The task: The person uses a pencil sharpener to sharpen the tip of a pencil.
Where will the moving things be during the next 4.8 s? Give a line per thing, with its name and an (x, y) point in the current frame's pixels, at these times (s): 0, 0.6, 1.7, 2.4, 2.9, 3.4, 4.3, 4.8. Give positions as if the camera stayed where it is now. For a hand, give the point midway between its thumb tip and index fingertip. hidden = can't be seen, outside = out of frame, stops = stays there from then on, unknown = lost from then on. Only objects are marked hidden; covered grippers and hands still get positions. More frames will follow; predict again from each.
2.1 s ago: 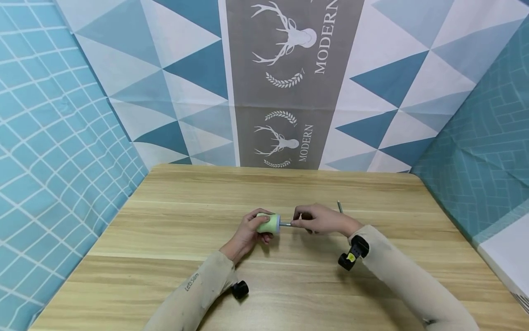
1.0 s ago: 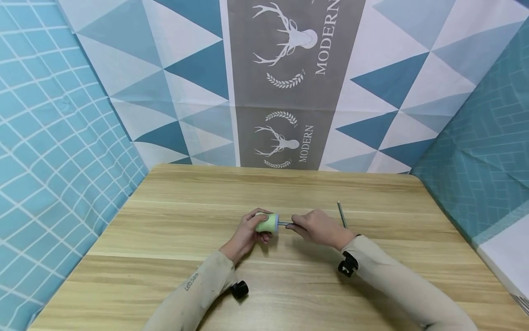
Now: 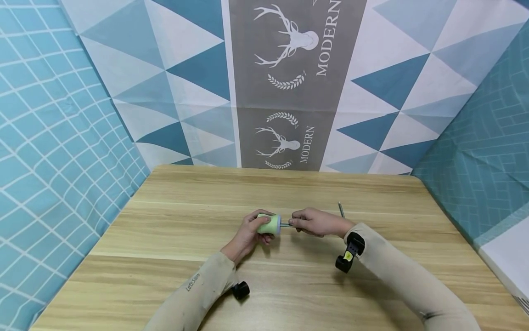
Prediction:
dark green pencil: (304, 226) (303, 225) (303, 226) (306, 224) (308, 224) (317, 212) (356, 199) (360, 211)
right hand: (290, 228) (288, 228) (289, 229) (300, 227) (302, 227) (310, 215) (350, 196) (354, 210)

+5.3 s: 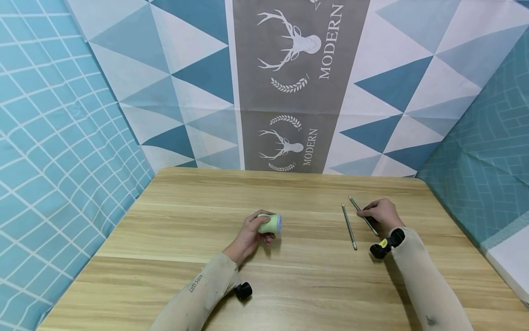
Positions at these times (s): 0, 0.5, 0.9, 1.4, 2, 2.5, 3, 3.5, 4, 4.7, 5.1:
dark green pencil: (349, 227) (349, 227) (349, 227) (349, 227) (350, 217) (338, 213) (319, 225) (306, 224) (307, 226) (307, 230) (309, 231)
right hand: (358, 216) (360, 212) (348, 225) (346, 232) (345, 219) (332, 213) (313, 228) (296, 229) stops

